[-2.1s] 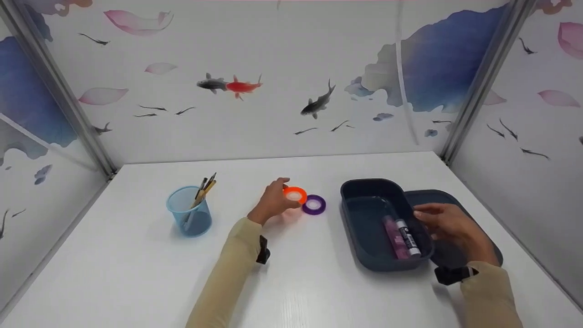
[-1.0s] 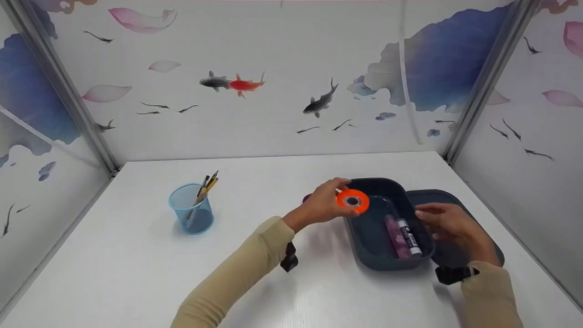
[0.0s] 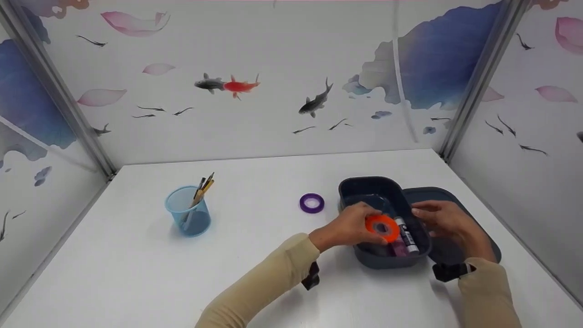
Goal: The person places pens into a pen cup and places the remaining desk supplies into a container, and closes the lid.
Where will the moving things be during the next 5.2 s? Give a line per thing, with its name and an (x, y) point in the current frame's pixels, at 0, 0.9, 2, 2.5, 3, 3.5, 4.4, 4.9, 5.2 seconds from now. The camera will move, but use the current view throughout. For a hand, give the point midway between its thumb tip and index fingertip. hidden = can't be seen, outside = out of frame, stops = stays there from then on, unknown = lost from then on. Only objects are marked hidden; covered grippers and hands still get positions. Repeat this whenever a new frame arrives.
orange tape roll: (382, 229) (376, 249) stops
left hand: (388, 228) (368, 210) (314, 183) (309, 183) (313, 189) (316, 196) (315, 197) (312, 194) (319, 192)

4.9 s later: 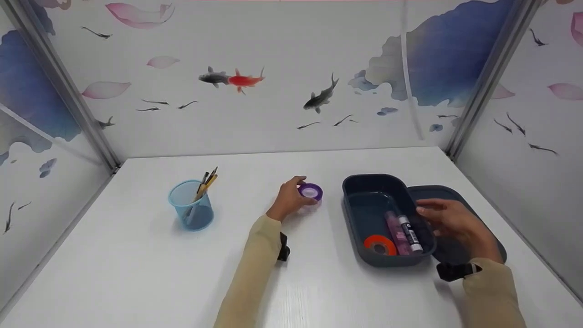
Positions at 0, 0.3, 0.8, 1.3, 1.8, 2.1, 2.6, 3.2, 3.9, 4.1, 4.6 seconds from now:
purple tape roll: (310, 192) (317, 191) (328, 185) (348, 189) (364, 199) (371, 204) (367, 224) stops
left hand: (316, 190) (323, 189) (335, 186) (356, 192) (371, 202) (378, 206) (375, 202) (355, 191) (354, 209) (355, 212) (357, 214)

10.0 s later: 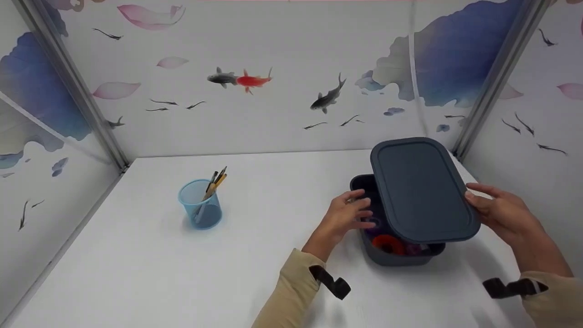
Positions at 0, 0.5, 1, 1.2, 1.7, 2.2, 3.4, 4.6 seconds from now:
dark blue container lid: (424, 190) (408, 193) (401, 192) (398, 193) (396, 196) (398, 205) (396, 213) (396, 214)
left hand: (371, 196) (372, 196) (366, 197) (364, 197) (363, 199) (364, 206) stops
right hand: (467, 192) (448, 195) (440, 195) (435, 197) (434, 202) (433, 205) (430, 213) (423, 211)

